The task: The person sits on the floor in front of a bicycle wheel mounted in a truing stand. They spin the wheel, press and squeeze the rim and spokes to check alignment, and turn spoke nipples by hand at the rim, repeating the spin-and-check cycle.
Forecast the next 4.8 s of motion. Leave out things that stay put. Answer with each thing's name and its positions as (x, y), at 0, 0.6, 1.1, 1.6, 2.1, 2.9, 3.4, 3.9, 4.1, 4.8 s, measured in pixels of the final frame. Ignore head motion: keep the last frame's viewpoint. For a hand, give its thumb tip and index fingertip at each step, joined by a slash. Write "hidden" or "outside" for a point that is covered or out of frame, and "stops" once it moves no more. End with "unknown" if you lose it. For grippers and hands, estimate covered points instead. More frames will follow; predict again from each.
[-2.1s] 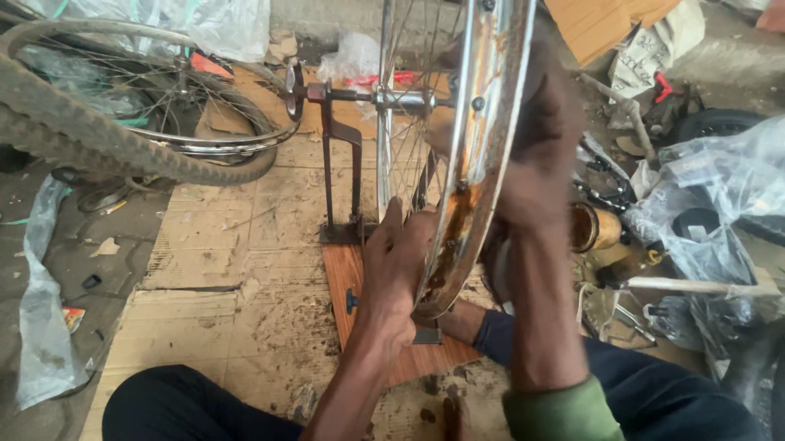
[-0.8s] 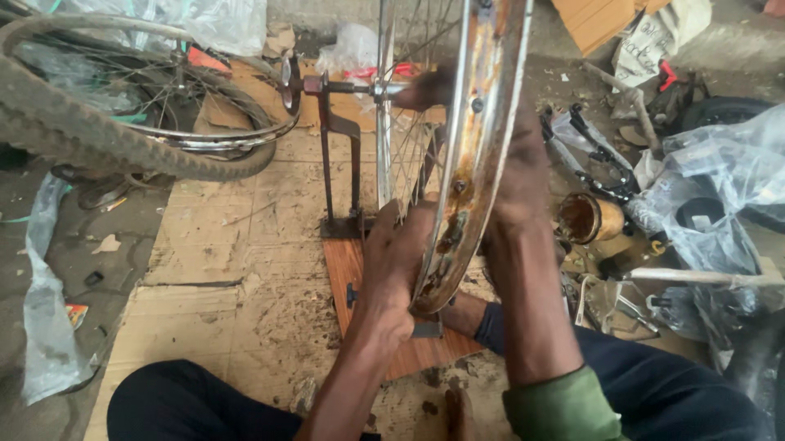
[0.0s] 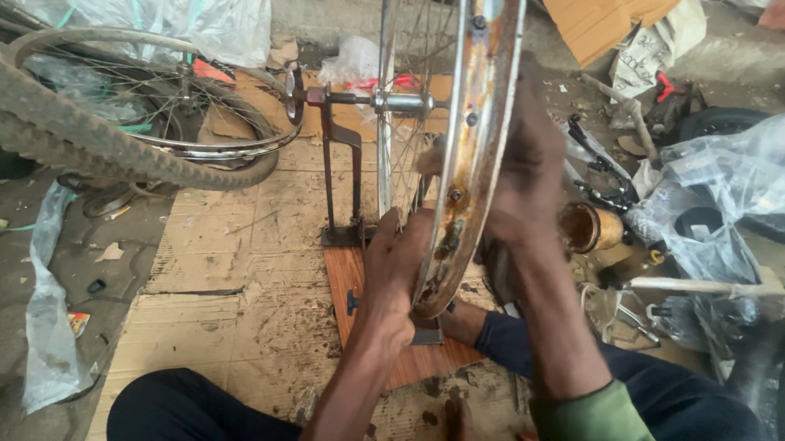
rusty chrome bicycle wheel: (459, 141) (455, 147) (459, 146) (457, 144) (456, 169) (473, 177) (469, 180) (464, 191) (462, 150) (455, 171)
left hand: (426, 213)/(392, 221) (428, 217)/(395, 204) (431, 218)/(394, 214) (409, 199)/(411, 221) (429, 213)/(398, 215) (439, 209)/(403, 213) (434, 211)/(404, 217) (508, 87)/(519, 31) (448, 181)/(445, 120) (407, 173)/(407, 194)
right hand: (432, 142)/(466, 81) (474, 89)/(467, 94) (430, 119)/(482, 37) (479, 72)/(481, 55) (486, 117)/(481, 111) (514, 107)/(527, 67) (471, 136)/(489, 129) (504, 195)/(500, 193) (488, 208)/(483, 210) (479, 223)/(477, 223)

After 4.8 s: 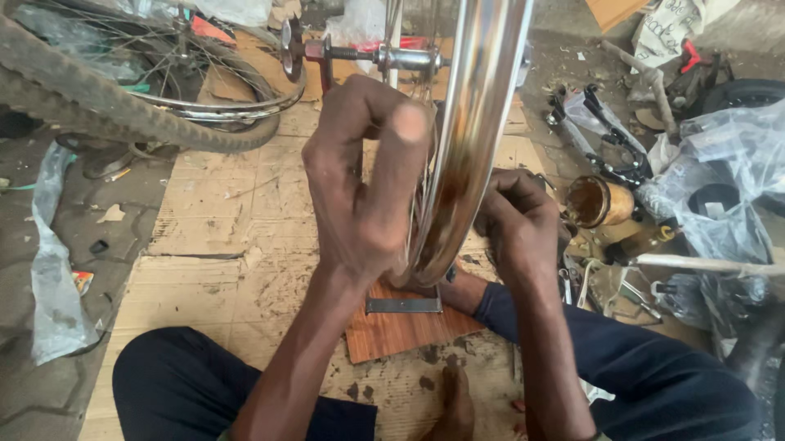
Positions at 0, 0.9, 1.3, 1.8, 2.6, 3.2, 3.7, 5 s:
left hand: (407, 125)/(408, 152) (473, 163)/(438, 186) (444, 158)/(427, 177) (291, 14)/(284, 40) (313, 29)/(294, 53) (319, 6)/(287, 41) outside/(301, 15) (349, 21)/(343, 40)
right hand: (484, 191)/(482, 192) (492, 196)/(489, 203) (531, 180)/(502, 183) (518, 26)/(510, 12) (502, 53)/(524, 29) (507, 48)/(506, 62) (519, 70)/(520, 70) (493, 39)/(500, 22)

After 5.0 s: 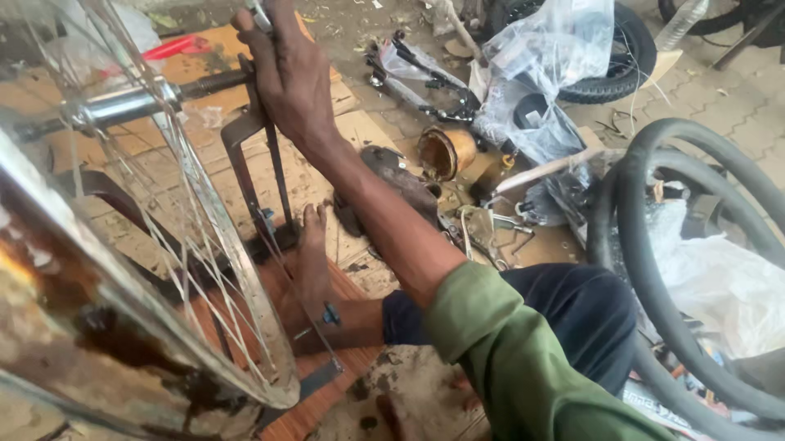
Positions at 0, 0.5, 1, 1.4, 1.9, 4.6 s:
left hand: (36, 61)/(48, 89) outside outside outside outside unknown
right hand: (256, 30)/(254, 6) (295, 14)/(290, 7) (301, 113)/(297, 109) (294, 116)/(290, 112) (269, 65)/(266, 59) (349, 88)/(353, 87)

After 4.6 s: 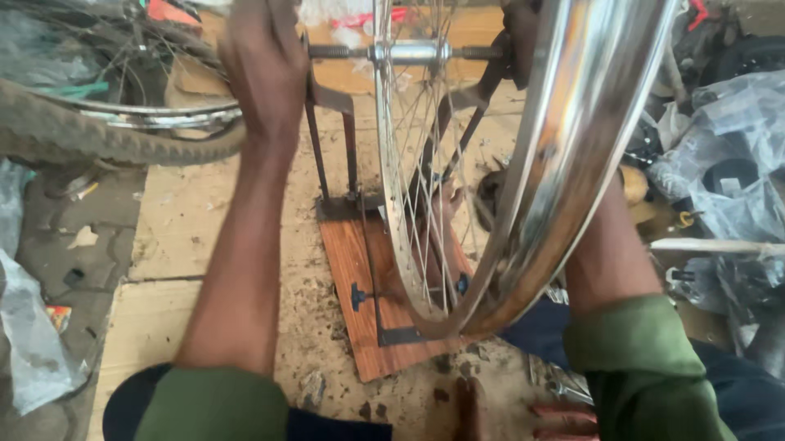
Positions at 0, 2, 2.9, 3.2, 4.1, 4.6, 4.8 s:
rusty chrome bicycle wheel: (521, 159) (521, 159) (521, 159) (384, 158) (398, 157) (402, 139) (387, 152)
round silver spoke wrench: hidden hidden hidden hidden (458, 375) (493, 252) (477, 257)
right hand: (538, 91)/(542, 91) (519, 82)/(526, 82) unknown

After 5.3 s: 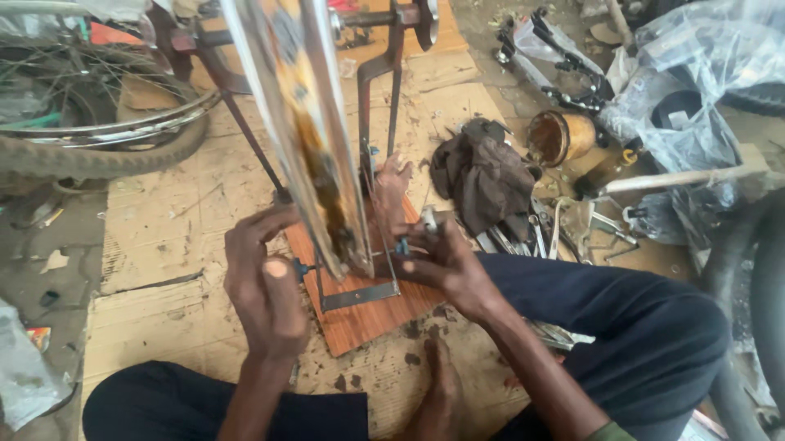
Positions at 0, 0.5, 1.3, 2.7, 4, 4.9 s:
rusty chrome bicycle wheel: (307, 129) (316, 97) (310, 120) (324, 132) (311, 118) (316, 115)
round silver spoke wrench: (429, 222) (432, 218) (455, 232) (451, 236) (419, 206) (389, 192)
left hand: (276, 257)/(293, 219) (315, 137)/(275, 55) (337, 285)/(314, 255) (350, 276)/(341, 268) (346, 276)/(340, 264) (350, 276)/(347, 261)
right hand: (409, 256)/(414, 224) (414, 246)/(419, 224) (446, 235)/(442, 242) (447, 239)/(441, 249) (413, 231)/(418, 184) (388, 217)/(394, 165)

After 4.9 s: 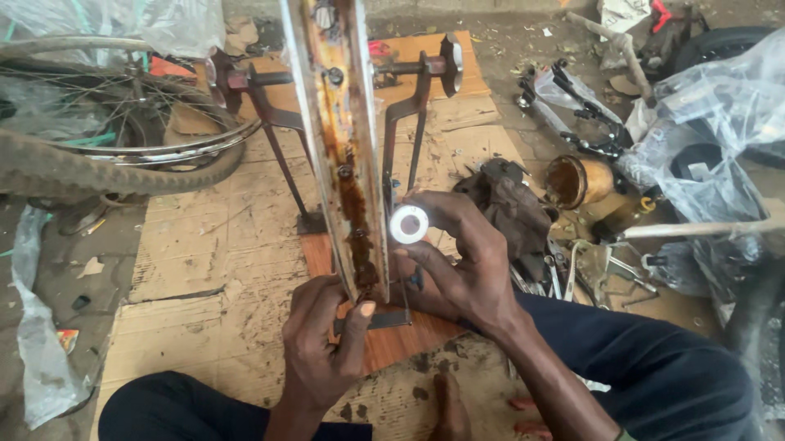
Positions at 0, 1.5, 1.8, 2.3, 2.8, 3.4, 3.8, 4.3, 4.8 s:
rusty chrome bicycle wheel: (343, 147) (360, 109) (365, 109) (357, 115) (309, 115) (341, 97) (355, 74) (358, 70) (349, 66)
left hand: (366, 302)/(364, 287) (358, 170)/(292, 96) (364, 180)/(282, 96) (294, 161)/(316, 78) (290, 91)/(315, 92) (351, 229)/(330, 194) (351, 160)/(308, 86) (355, 150)/(314, 67) (358, 152)/(321, 78)
right hand: (406, 248)/(415, 199) (340, 64)/(326, 37) (330, 101)/(328, 51) (330, 81)/(339, 41) (348, 127)/(342, 66) (354, 59)/outside (369, 127)/(371, 83) (360, 112)/(344, 75) (353, 140)/(333, 93)

